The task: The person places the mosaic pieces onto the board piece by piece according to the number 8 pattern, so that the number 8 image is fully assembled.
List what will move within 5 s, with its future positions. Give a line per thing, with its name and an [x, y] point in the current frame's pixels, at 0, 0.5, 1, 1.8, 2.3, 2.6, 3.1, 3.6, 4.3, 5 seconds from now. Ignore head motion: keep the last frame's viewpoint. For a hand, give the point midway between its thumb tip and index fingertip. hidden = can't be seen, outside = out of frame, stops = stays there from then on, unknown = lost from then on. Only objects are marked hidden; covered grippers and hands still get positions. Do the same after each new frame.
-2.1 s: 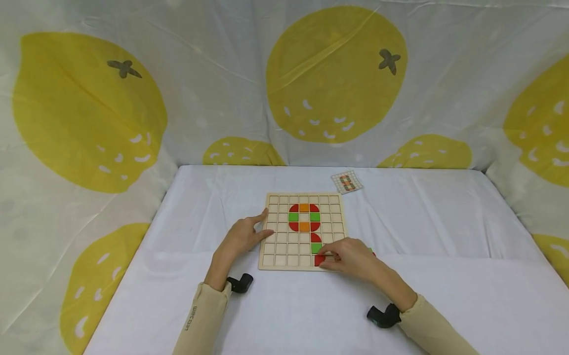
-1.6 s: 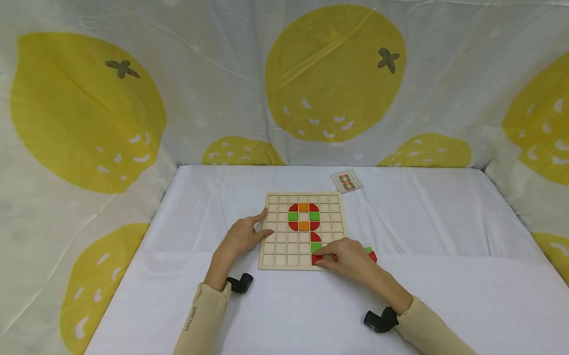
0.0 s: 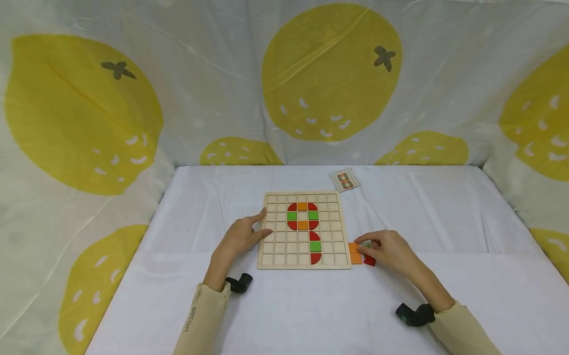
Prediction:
orange square mosaic piece: [354, 248] [355, 248] [355, 248] [359, 242] [354, 238] [328, 240] [306, 236] stops
right hand: [349, 248] [352, 250] [347, 249] [354, 245] [349, 243] [321, 243] [299, 238] [297, 238] [296, 238] [338, 239]

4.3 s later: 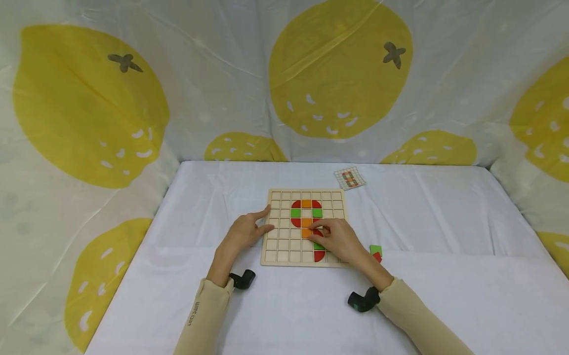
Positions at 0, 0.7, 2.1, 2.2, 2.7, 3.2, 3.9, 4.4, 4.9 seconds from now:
orange square mosaic piece: [360, 260] [360, 260] [363, 246] [357, 247] [315, 256] [310, 256] stops
right hand: [299, 235] [342, 237] [356, 252] [351, 251] [309, 259] [304, 259] [300, 260] [332, 252] [369, 259]

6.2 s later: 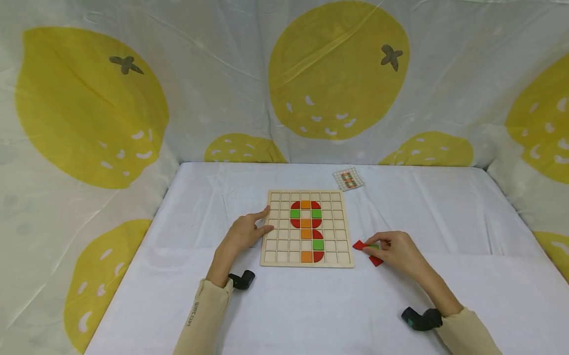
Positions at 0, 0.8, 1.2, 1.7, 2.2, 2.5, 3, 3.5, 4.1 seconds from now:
red quarter-circle mosaic piece: [359, 246] [358, 247] [349, 241] [302, 255] [297, 256] stops
right hand: [356, 251] [354, 251] [343, 248] [296, 259] [291, 261] [289, 261] [288, 260] [288, 259] [302, 255]

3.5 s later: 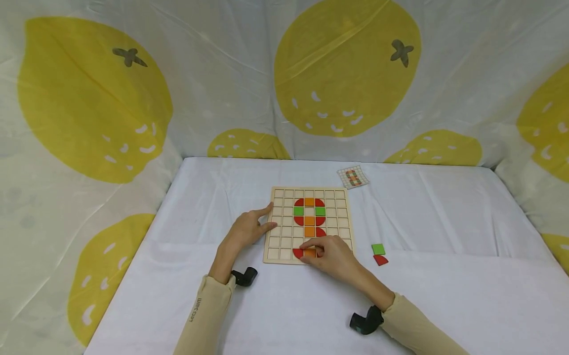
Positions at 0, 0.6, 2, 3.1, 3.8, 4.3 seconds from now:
red quarter-circle mosaic piece: [380, 259] [380, 259] [378, 257] [364, 249] [310, 235] [301, 232]
right hand: [291, 257] [306, 254] [368, 260] [355, 252] [301, 238] [292, 233]

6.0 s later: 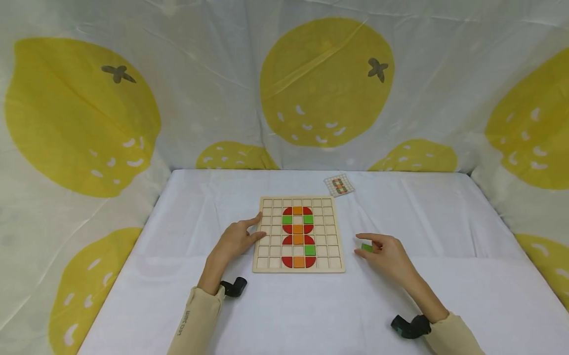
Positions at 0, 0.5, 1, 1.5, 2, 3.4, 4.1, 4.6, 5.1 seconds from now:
green square mosaic piece: [367, 248] [369, 248] [351, 244] [305, 247] [288, 249] stops
right hand: [347, 246] [362, 252] [345, 248] [297, 249] [280, 253] [285, 248] [337, 224] [347, 223] [351, 227]

